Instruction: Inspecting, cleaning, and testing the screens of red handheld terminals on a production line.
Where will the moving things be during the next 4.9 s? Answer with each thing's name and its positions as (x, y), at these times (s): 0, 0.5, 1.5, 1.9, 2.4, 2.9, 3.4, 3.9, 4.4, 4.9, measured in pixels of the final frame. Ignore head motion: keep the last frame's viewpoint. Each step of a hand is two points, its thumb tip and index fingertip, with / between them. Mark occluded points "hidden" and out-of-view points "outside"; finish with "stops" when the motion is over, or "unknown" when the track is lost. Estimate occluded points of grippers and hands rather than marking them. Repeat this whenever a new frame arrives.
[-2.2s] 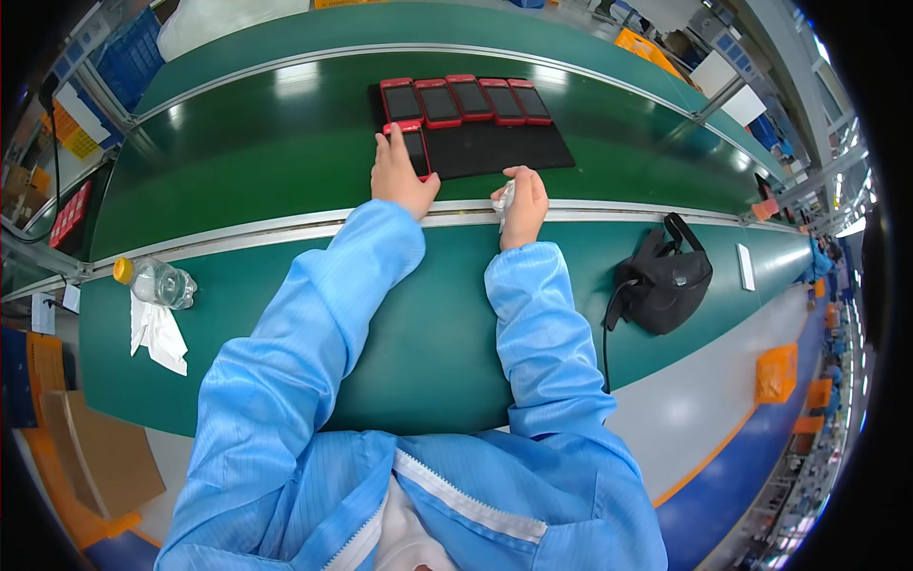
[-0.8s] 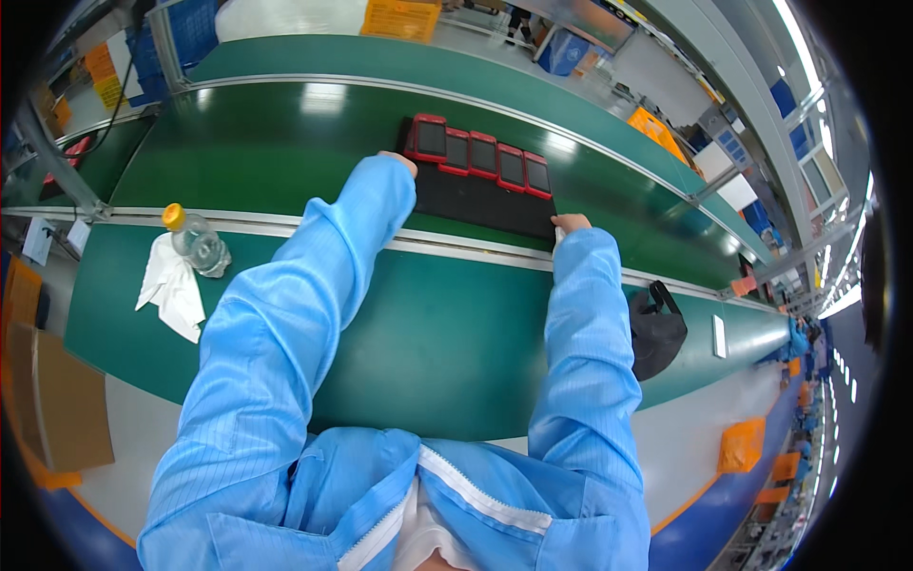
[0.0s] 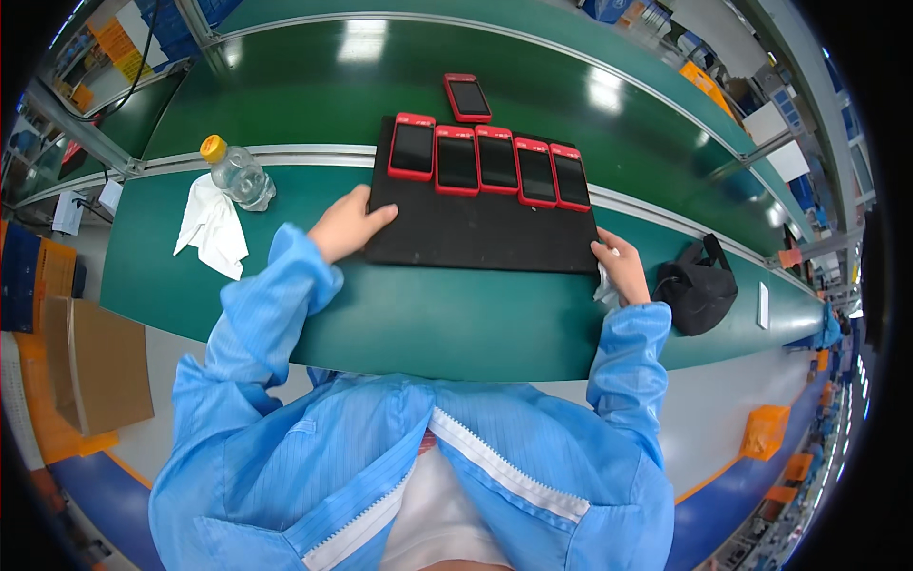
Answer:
black rectangular mat: (482, 208) (468, 238) stops
red handheld terminal: (468, 97) (468, 97) (387, 188) (403, 202) (412, 171) (464, 176) (473, 167) (496, 182) (488, 213) (489, 262)
red handheld terminal: (412, 147) (403, 157) (403, 157) (427, 151) (409, 189) hidden hidden hidden hidden (495, 220)
red handheld terminal: (456, 160) (446, 190) (446, 190) (446, 190) (446, 190) hidden hidden hidden hidden (476, 229)
red handheld terminal: (496, 160) (485, 189) (485, 189) (485, 189) (485, 189) hidden hidden hidden hidden (483, 206)
red handheld terminal: (535, 173) (519, 193) (519, 193) (519, 193) (519, 193) (519, 193) hidden hidden hidden (490, 186)
red handheld terminal: (569, 177) (567, 183) (563, 197) (561, 200) (571, 195) (534, 191) (517, 194) (522, 200) (508, 185) (491, 167)
crumpled white wiping cloth: (605, 287) hidden hidden (583, 238) (584, 256) (551, 251) (556, 240) (539, 250) (526, 257) (533, 233)
left hand: (395, 209)/(370, 214) (367, 161)/(363, 136) (384, 168)/(376, 150) (403, 187)/(387, 158) (418, 154)/(423, 163) (433, 161)/(400, 163) (476, 151)/(473, 160) (498, 166)/(491, 176) (489, 202)/(479, 156) (476, 287)/(447, 158)
right hand: (593, 243)/(596, 229) (500, 125)/(530, 106) (389, 213)/(420, 177) (569, 220)/(580, 218) (590, 207)/(587, 192) (554, 208)/(557, 196) (536, 192)/(534, 196) (518, 199)/(515, 197) (513, 208)/(514, 185) (521, 192)/(492, 178)

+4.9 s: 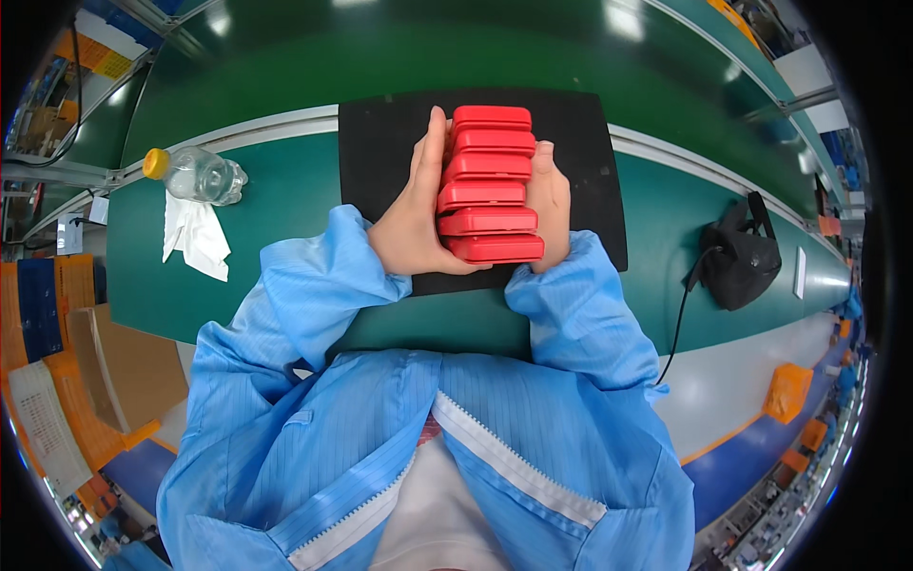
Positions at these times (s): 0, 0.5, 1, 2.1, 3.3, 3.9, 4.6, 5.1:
red handheld terminal: (495, 248) (492, 264) (492, 253) (483, 252) (496, 257) (481, 253) (575, 234) (493, 256)
red handheld terminal: (488, 220) (483, 234) (485, 221) (479, 228) (488, 237) (475, 235) (583, 213) (501, 228)
red handheld terminal: (482, 193) (484, 204) (471, 192) (478, 208) (492, 217) (475, 213) (593, 196) (510, 202)
red handheld terminal: (488, 166) (487, 176) (476, 163) (482, 187) (494, 197) (477, 193) (596, 177) (522, 178)
red handheld terminal: (494, 141) (487, 147) (487, 135) (520, 154) (496, 174) (485, 173) (596, 157) (530, 152)
red handheld terminal: (492, 117) (489, 122) (488, 111) (516, 130) (496, 153) (489, 152) (595, 137) (537, 129)
crumpled white wiping cloth: (558, 198) (568, 170) (508, 191) (527, 173) (539, 237) stops
left hand: (485, 267)/(432, 111) (480, 269)/(450, 123) (484, 266)/(440, 113) (444, 247)/(486, 119) (463, 262)/(439, 133) (462, 256)/(441, 131) (555, 265)/(559, 114) (469, 240)/(523, 103)
right hand: (536, 145)/(499, 126) (574, 165)/(580, 124) (516, 184)/(490, 161) (494, 166)/(542, 106) (627, 143)/(618, 112) (495, 285)/(493, 143) (575, 283)/(602, 153) (489, 290)/(494, 190)

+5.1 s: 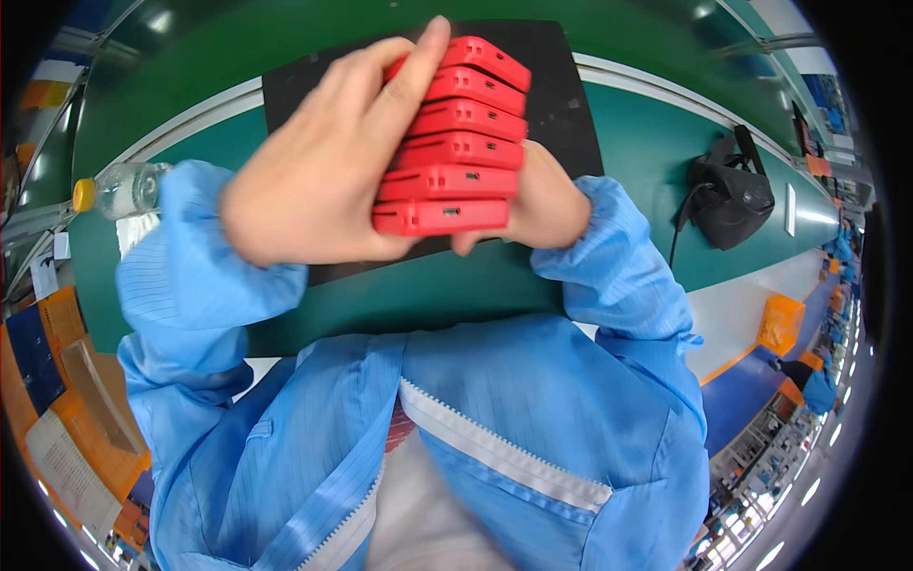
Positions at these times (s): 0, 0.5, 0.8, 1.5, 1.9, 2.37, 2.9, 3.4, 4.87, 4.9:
red handheld terminal: (442, 217) (424, 189) (404, 198) (384, 160) (367, 171) (329, 137) (305, 139) (291, 152) (278, 179) (280, 179)
red handheld terminal: (448, 183) (423, 166) (402, 170) (423, 146) (398, 146) (378, 145) (357, 145) (340, 145) (330, 149) (330, 149)
red handheld terminal: (456, 150) (427, 145) (403, 146) (441, 135) (427, 132) (416, 137) (405, 143) (399, 141) (393, 130) (393, 130)
red handheld terminal: (468, 120) (434, 124) (407, 124) (462, 123) (462, 122) (440, 137) (455, 129) (453, 121) stops
red handheld terminal: (474, 89) (435, 104) (407, 104) (487, 112) (491, 115) (470, 122) (514, 115) (513, 107) stops
red handheld terminal: (478, 60) (437, 84) (406, 81) (526, 108) (572, 124) stops
crumpled white wiping cloth: (501, 184) (501, 184) (501, 184) (539, 214) (563, 197) (563, 197) (563, 197) hidden (498, 205) (500, 207)
left hand: (413, 201)/(452, 29) (374, 195)/(430, 66) (371, 219)/(326, 72) (385, 130)/(423, 52) (407, 166)/(389, 35) (440, 183)/(454, 48) (394, 196)/(440, 69) (375, 197)/(423, 74) (304, 242)/(251, 119) (306, 250)/(244, 119)
right hand: (446, 255)/(438, 138) (442, 152)/(471, 72) (447, 140)/(470, 85) (562, 150)/(533, 134) (581, 151)/(615, 89) (510, 181)/(466, 56) (536, 166)/(500, 52) (504, 199)/(484, 110) (504, 219)/(480, 188) (506, 222)/(481, 189)

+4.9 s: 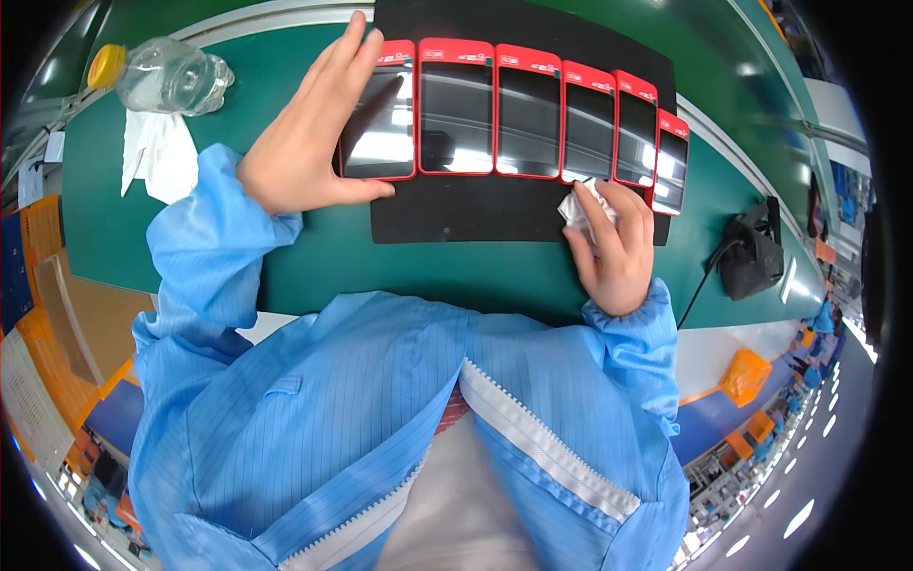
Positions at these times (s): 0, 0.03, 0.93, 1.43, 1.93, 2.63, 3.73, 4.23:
red handheld terminal: (377, 111) (377, 112) (366, 119) (376, 114) (366, 114) (376, 114) (403, 205) (474, 206)
crumpled white wiping cloth: (586, 208) (587, 211) (393, 164) (416, 147) (417, 122) (378, 146) (609, 279) (624, 263)
left hand: (376, 191)/(375, 31) (375, 200)/(363, 29) (373, 179)/(342, 13) (385, 173)/(289, 82) (378, 185)/(246, 127) (365, 199)/(338, 23) (363, 234)/(388, 123) (422, 253)/(422, 142)
right hand: (584, 222)/(581, 190) (584, 225)/(580, 191) (415, 145)/(375, 107) (419, 134)/(386, 103) (429, 98)/(400, 69) (396, 179)/(365, 144) (647, 241)/(644, 236) (681, 203)/(677, 179)

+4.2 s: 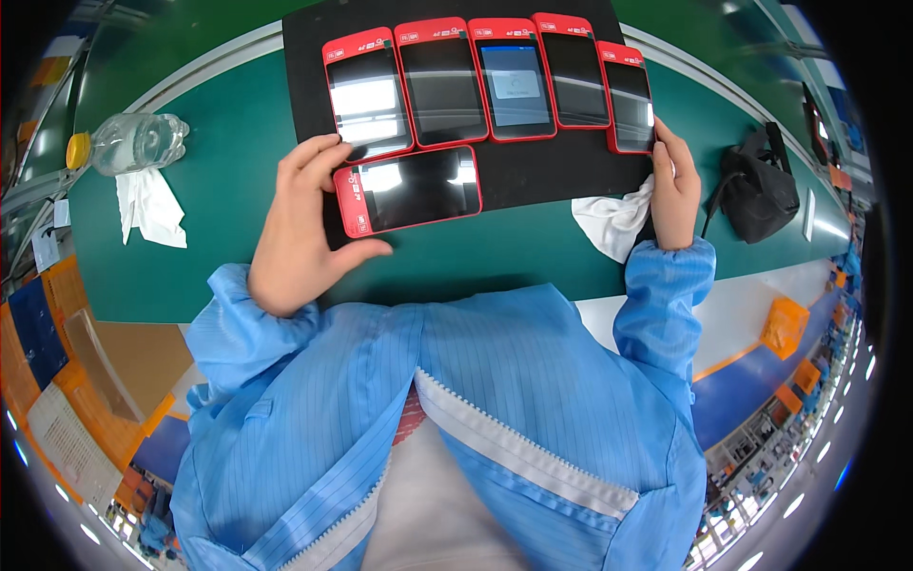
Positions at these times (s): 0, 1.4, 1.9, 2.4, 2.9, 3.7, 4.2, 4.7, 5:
red handheld terminal: (409, 190) (425, 167) stops
red handheld terminal: (512, 80) (512, 80) (512, 80) (512, 80) (502, 57) (503, 59) (495, 66) stops
red handheld terminal: (628, 98) (623, 85) (616, 78) stops
crumpled white wiping cloth: (613, 221) (619, 203) (626, 162) (544, 134) (550, 131) (572, 145) (619, 166) (587, 121) (600, 134)
left hand: (381, 246)/(344, 142) (285, 115)/(277, 58) (321, 94)/(316, 24) (450, 17)/outside (447, 18)/outside (457, 32)/outside (442, 27)/(470, 0) (315, 31)/outside (319, 152)/(293, 30)
right hand: (661, 142)/(651, 118) (635, 168)/(649, 125) (653, 130)/(631, 116) (511, 139)/(531, 79) (509, 132)/(538, 66) (592, 176)/(585, 109) (647, 184)/(629, 164) (607, 143)/(597, 113) (624, 143)/(614, 129)

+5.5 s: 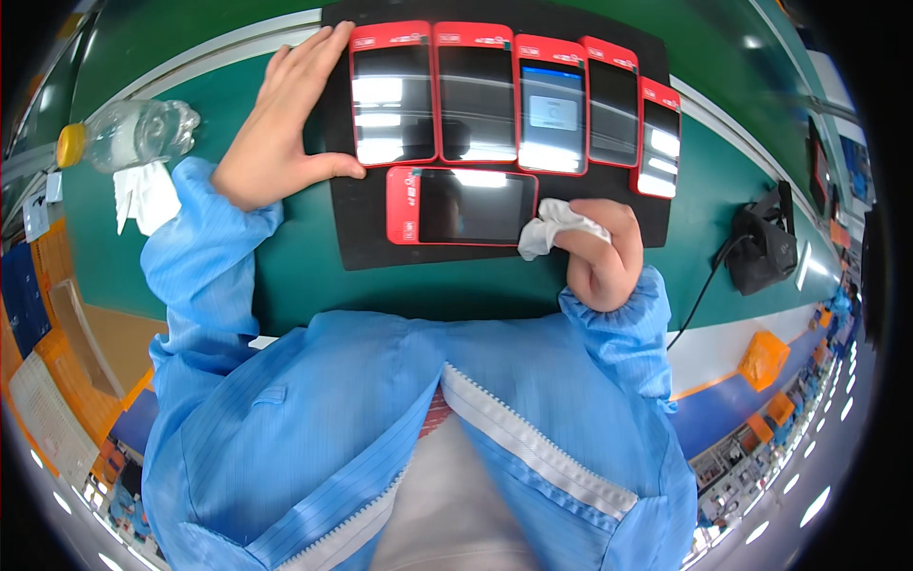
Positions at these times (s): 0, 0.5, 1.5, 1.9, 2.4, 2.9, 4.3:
crumpled white wiping cloth: (558, 228) (590, 194) (613, 202) (597, 201) (590, 186) (597, 189) (597, 194)
right hand: (568, 233)/(559, 230) (607, 203)/(622, 188) (627, 206)/(640, 167) (555, 198)/(607, 153) (542, 177)/(602, 124) (549, 176)/(609, 129) (548, 183)/(611, 135)

